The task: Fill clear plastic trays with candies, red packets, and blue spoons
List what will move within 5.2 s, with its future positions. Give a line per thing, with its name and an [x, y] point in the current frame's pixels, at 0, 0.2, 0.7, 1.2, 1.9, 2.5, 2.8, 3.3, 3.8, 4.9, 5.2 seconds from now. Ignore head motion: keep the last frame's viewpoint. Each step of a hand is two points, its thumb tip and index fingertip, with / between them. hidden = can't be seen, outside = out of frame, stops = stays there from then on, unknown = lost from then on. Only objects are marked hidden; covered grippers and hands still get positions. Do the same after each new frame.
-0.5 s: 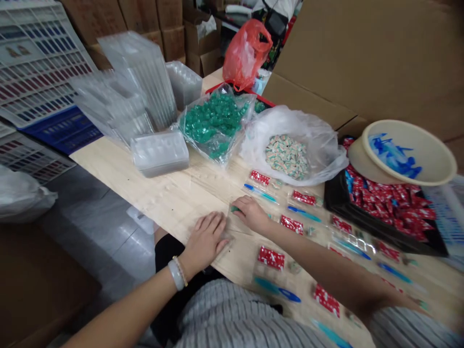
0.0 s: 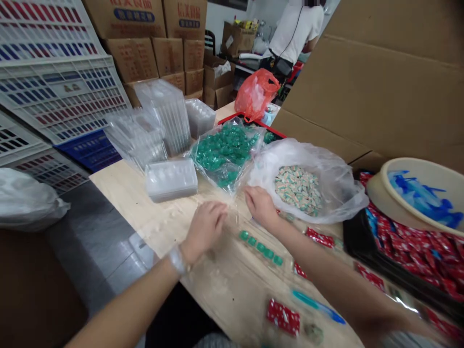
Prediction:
handful of green candies: hidden [231, 179] [234, 172] [235, 171] [232, 176] [235, 177] [236, 182] [232, 181] [241, 190] [240, 201] [211, 194]
left hand: [226, 216]/[229, 208] [227, 183]/[227, 179] [230, 169]/[233, 165] [236, 174]/[235, 172] [233, 171]/[231, 173] [238, 163]/[236, 170] [245, 173]/[245, 177] [232, 169]/[236, 172] [251, 190]/[243, 193] [215, 187]/[216, 194] [211, 190]/[211, 194]
right hand: [246, 196]/[238, 193] [234, 178]/[231, 174] [241, 169]/[240, 169] [235, 174]/[233, 170] [237, 171]/[235, 168] [234, 175]/[239, 176] [233, 185]/[239, 185] [254, 198]/[259, 196] [242, 199]/[247, 197] [260, 201]/[261, 208] [261, 207]/[261, 207]

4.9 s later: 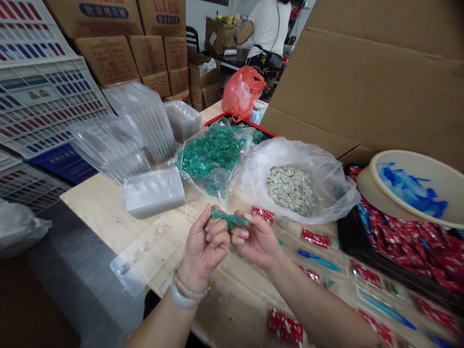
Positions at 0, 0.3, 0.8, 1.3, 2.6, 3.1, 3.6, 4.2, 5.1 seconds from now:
handful of green candies: [228, 218] [194, 215] [206, 228] [210, 229] [191, 228] [214, 231] [216, 234] [214, 242] [198, 230]
green wrapped candy: hidden [246, 216] [228, 213] [227, 215] [228, 222] [228, 225] [229, 224] stops
left hand: [200, 204]/[200, 213] [195, 209]/[195, 214] [211, 222]/[205, 225] [211, 232]/[210, 226] [200, 218]/[201, 213] [224, 232]/[226, 233] [222, 233]/[224, 225] [213, 238]/[214, 246] [190, 209]/[207, 215]
right hand: [250, 218]/[252, 224] [252, 221]/[253, 220] [226, 215]/[226, 216] [225, 220]/[226, 217] [227, 226]/[230, 224] [223, 224]/[225, 226] [227, 232]/[227, 229] [218, 242]/[221, 238] [217, 225]/[215, 216]

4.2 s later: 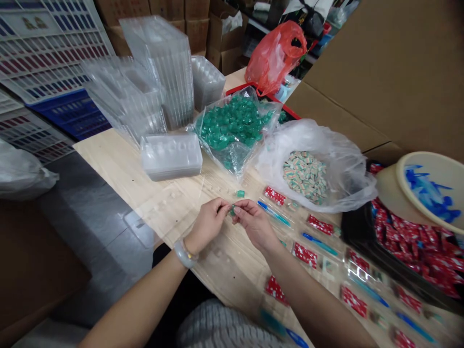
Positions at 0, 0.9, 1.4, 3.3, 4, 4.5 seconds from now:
handful of green candies: [231, 210] [213, 197] [221, 195] hidden [284, 157] [274, 164]
left hand: [230, 206]/[230, 214] [207, 177]/[224, 185] [223, 195]/[232, 185] [340, 73]/[342, 74] [289, 154]/[286, 155] [277, 165]/[281, 167]
right hand: [237, 210]/[238, 208] [231, 196]/[230, 188] [235, 190]/[235, 189] [340, 160]/[336, 159] [293, 157]/[288, 155] [281, 161]/[277, 169]

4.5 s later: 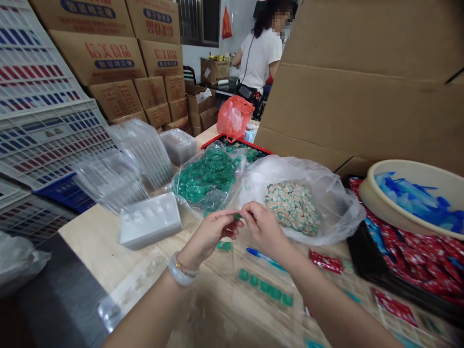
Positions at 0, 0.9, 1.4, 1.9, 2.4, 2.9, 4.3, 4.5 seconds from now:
handful of green candies: [237, 217] [230, 227] [230, 232] [219, 239] [207, 237] [204, 246] hidden hidden
left hand: [238, 218]/[244, 218] [233, 227]/[235, 227] [230, 233]/[229, 240] [223, 238]/[227, 239] [203, 231]/[207, 234] [199, 249]/[205, 254] [216, 222]/[218, 211] [207, 188]/[208, 190]
right hand: [242, 213]/[241, 221] [237, 225]/[240, 234] [237, 229]/[234, 233] [261, 156]/[260, 155] [257, 146]/[257, 143] [206, 245]/[204, 241] [219, 229]/[214, 227] [253, 159]/[255, 163]

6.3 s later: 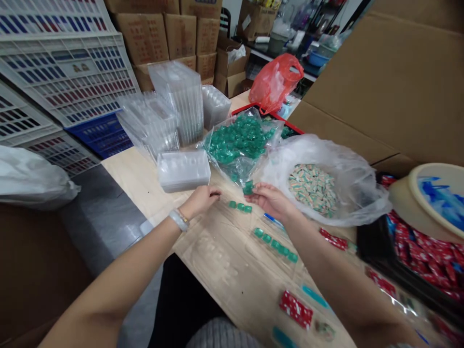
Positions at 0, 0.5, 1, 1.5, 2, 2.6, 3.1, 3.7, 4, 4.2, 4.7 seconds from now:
small bunch of green candies: [248, 189] [237, 200] [236, 203] [249, 208] [248, 209] [244, 212] [214, 226] [211, 223] [218, 245] [230, 259] [235, 282]
left hand: [218, 198]/[224, 197] [219, 202]/[224, 204] [242, 196]/[241, 197] [233, 205]/[234, 200] [235, 203]/[234, 205] [247, 216]/[246, 218] [220, 216]/[221, 216] [216, 226]/[215, 215] [226, 250]/[225, 231] [230, 264]/[232, 254] [236, 275]/[236, 281]
right hand: [253, 190]/[257, 190] [242, 202]/[245, 201] [240, 203]/[242, 203] [264, 208]/[261, 208] [259, 206]/[256, 207] [251, 210]/[249, 216] [226, 209]/[222, 208] [222, 206]/[222, 201] [225, 241]/[226, 245] [232, 255]/[234, 259] [236, 272]/[238, 276]

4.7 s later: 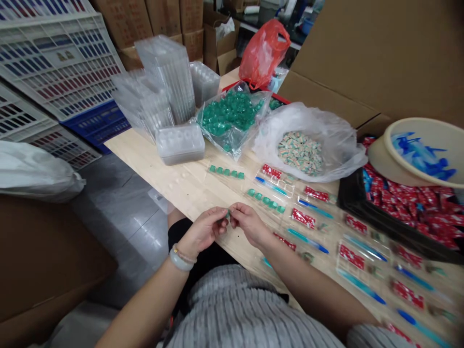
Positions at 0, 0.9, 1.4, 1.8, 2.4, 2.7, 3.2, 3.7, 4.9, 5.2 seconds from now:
left hand: [228, 210]/[229, 215] [220, 214]/[218, 210] [220, 217]/[219, 211] [222, 217]/[226, 208] [229, 223]/[228, 220] [228, 229]/[224, 231] [223, 217]/[218, 221] [222, 219]/[220, 223] [223, 220]/[228, 214] [222, 219]/[228, 212]
right hand: [228, 209]/[231, 214] [235, 222]/[233, 222] [228, 223]/[227, 222] [227, 215]/[223, 217] [232, 228]/[229, 221] [232, 234]/[233, 227] [227, 222]/[231, 218] [226, 224]/[225, 220] [229, 215]/[224, 215] [231, 213]/[228, 216]

